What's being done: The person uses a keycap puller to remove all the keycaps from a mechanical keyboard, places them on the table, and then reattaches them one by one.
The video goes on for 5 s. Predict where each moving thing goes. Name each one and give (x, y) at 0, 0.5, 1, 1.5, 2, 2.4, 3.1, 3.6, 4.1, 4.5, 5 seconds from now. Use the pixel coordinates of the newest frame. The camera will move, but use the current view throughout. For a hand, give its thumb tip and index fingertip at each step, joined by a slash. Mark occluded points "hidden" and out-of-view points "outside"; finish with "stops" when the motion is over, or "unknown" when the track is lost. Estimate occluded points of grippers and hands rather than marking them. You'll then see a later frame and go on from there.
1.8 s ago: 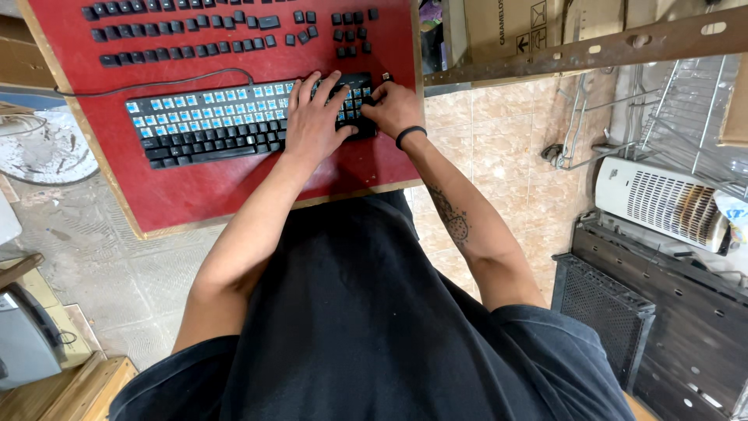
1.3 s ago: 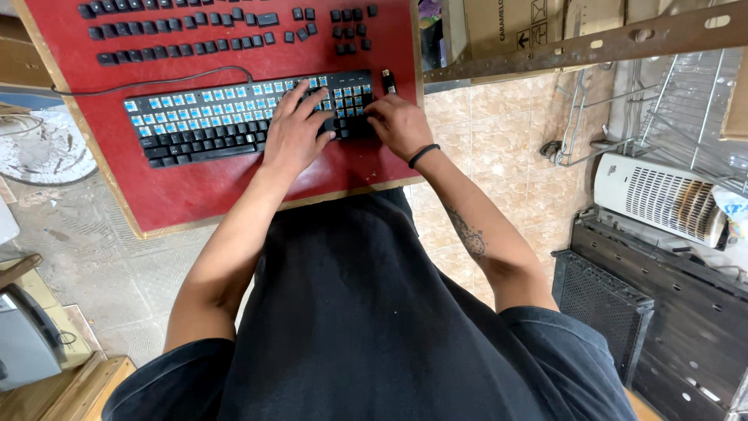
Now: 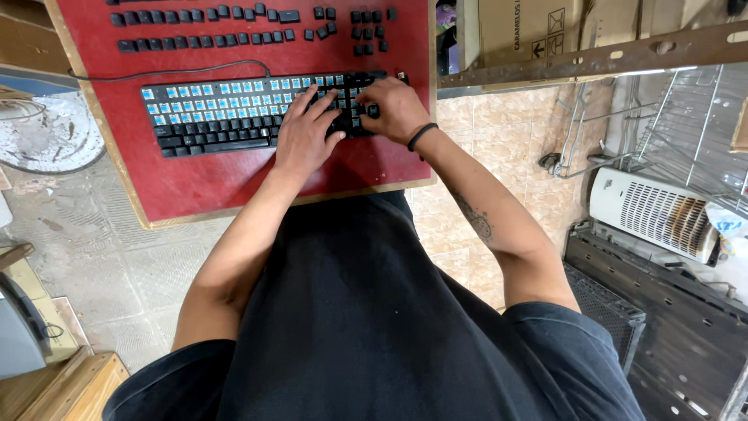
small black keycap: (372, 111) (366, 65) (362, 60) hidden hidden hidden hidden (359, 54) stops
left hand: (346, 131)/(337, 110) (338, 133)/(337, 113) (342, 110)/(338, 95) (361, 66)/(354, 20) (356, 60)/(350, 24) (366, 59)/(363, 22) (366, 46)/(364, 24) (355, 56)/(351, 25) (348, 62)/(341, 37) (342, 136)/(339, 104) (339, 140)/(336, 105)
right hand: (362, 118)/(360, 105) (362, 66)/(359, 58) (373, 58)/(365, 49) (371, 55)/(368, 24) (371, 49)/(368, 25) (383, 52)/(384, 22) (380, 53)/(381, 27) (383, 51)/(381, 25) (390, 58)/(389, 41) (372, 126)/(369, 117) (366, 132)/(370, 126)

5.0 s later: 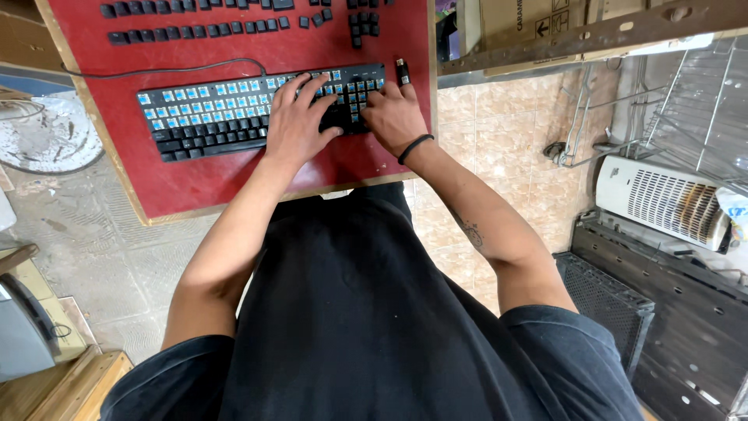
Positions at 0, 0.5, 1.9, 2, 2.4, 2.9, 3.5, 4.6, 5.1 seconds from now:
small black keycap: (363, 113) (364, 114) (370, 45) stops
small black keycap: hidden hidden hidden hidden (366, 117) (374, 117) (375, 116) (377, 51) (378, 51)
right hand: (367, 123)/(370, 117) (365, 118)/(371, 113) (369, 50)/(367, 40) (369, 48)/(366, 36) (386, 56)/(384, 53) (377, 124)/(370, 113) (378, 122)/(377, 115) (383, 52)/(377, 48) (383, 51)/(377, 50)

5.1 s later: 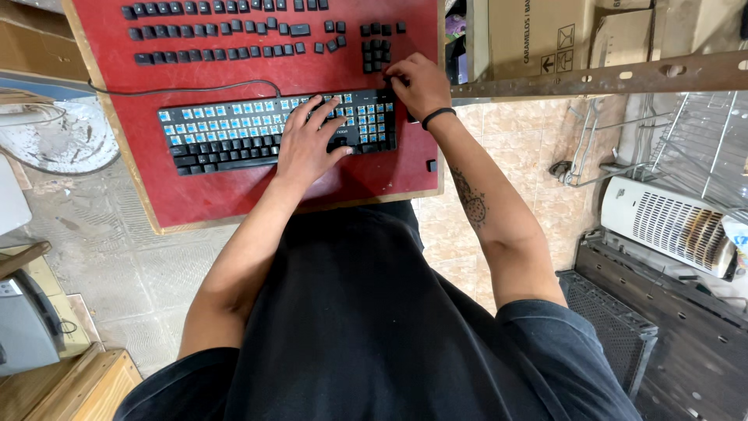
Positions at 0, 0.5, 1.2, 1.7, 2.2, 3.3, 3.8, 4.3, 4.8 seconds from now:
wide black keycap: (369, 147) (369, 147) (369, 158) (366, 157) (368, 156) (366, 160) (369, 133) (375, 81) (371, 81)
left hand: (350, 149)/(344, 118) (349, 150)/(343, 119) (349, 158)/(344, 128) (318, 174)/(307, 111) stops
right hand: (393, 74)/(387, 72) (386, 69)/(387, 69) (372, 166)/(371, 150) (369, 159)/(367, 149) (369, 165)/(369, 150) (365, 162)/(367, 152) (358, 147)/(367, 126) (371, 84)/(371, 73) (375, 85)/(373, 77)

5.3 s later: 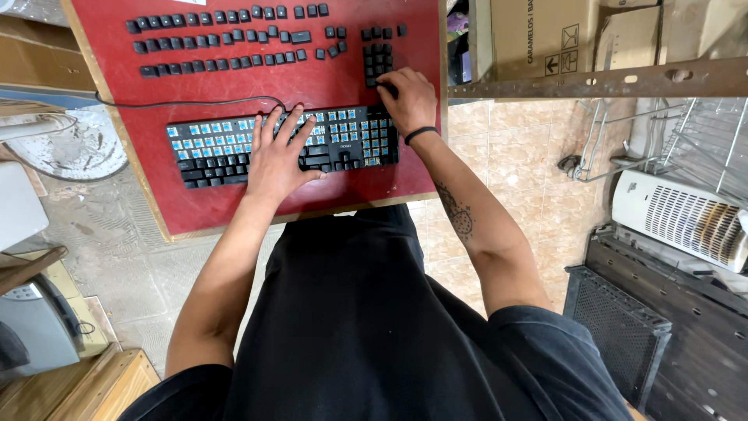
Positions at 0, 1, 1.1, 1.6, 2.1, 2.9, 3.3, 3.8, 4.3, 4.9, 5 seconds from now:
long black keycap: (393, 153) (392, 155) (391, 156) (391, 155) (391, 155) (389, 156) (391, 154) (404, 114) (391, 88) stops
right hand: (382, 86)/(380, 81) (384, 164)/(385, 155) (384, 163)/(386, 156) (383, 165)/(386, 155) (382, 164)/(385, 156) (382, 160)/(382, 157) (383, 162)/(390, 162) (392, 119)/(390, 104) (388, 89)/(387, 87) stops

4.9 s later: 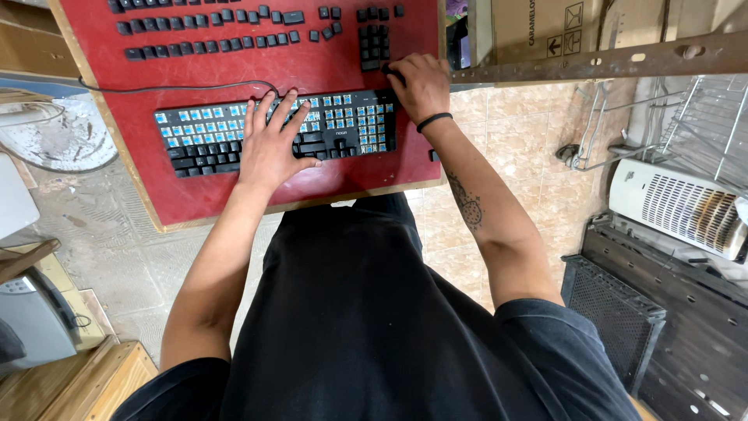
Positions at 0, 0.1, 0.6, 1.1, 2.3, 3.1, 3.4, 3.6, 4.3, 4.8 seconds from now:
long black keycap: (389, 122) (389, 122) (389, 122) (389, 122) (392, 120) (418, 85) (413, 52) (406, 34) (403, 29) (396, 74)
blue keyboard switch: hidden hidden hidden hidden hidden hidden hidden hidden (403, 30) (389, 76)
left hand: (320, 164)/(308, 103) (319, 164)/(308, 104) (321, 165)/(309, 103) (353, 163)/(349, 107) (355, 160)/(358, 105) (358, 161)/(358, 102) (358, 160)/(359, 102) (357, 159)/(359, 101) (358, 162)/(359, 102) (390, 92)/(388, 57)
right hand: (389, 72)/(391, 68) (389, 71)/(391, 67) (392, 69)/(389, 65) (408, 106)/(403, 97) (386, 128)/(395, 112) (417, 91)/(421, 81) (408, 59)/(414, 48) (401, 41)/(410, 31) (402, 36)/(406, 29) (397, 78)/(390, 66)

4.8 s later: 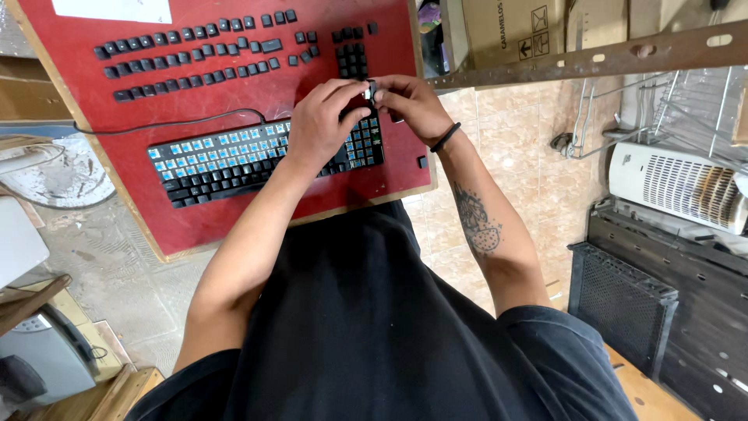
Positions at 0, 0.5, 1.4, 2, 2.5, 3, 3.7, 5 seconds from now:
long black keycap: (373, 92) (371, 104) (384, 72) stops
blue keyboard switch: (367, 94) (365, 109) (349, 113) (368, 122) (380, 141) (377, 139) stops
left hand: (369, 109)/(364, 77) (367, 102)/(362, 100) (351, 117)/(347, 108) (366, 127)/(363, 115) (343, 134)/(341, 111) (342, 143)/(339, 114) stops
right hand: (375, 94)/(368, 83) (371, 107)/(366, 99) (392, 71)/(393, 70) (371, 124)/(370, 116) (381, 140)/(383, 137) (378, 138)/(380, 135) (383, 130)/(386, 135) (382, 76)/(380, 65)

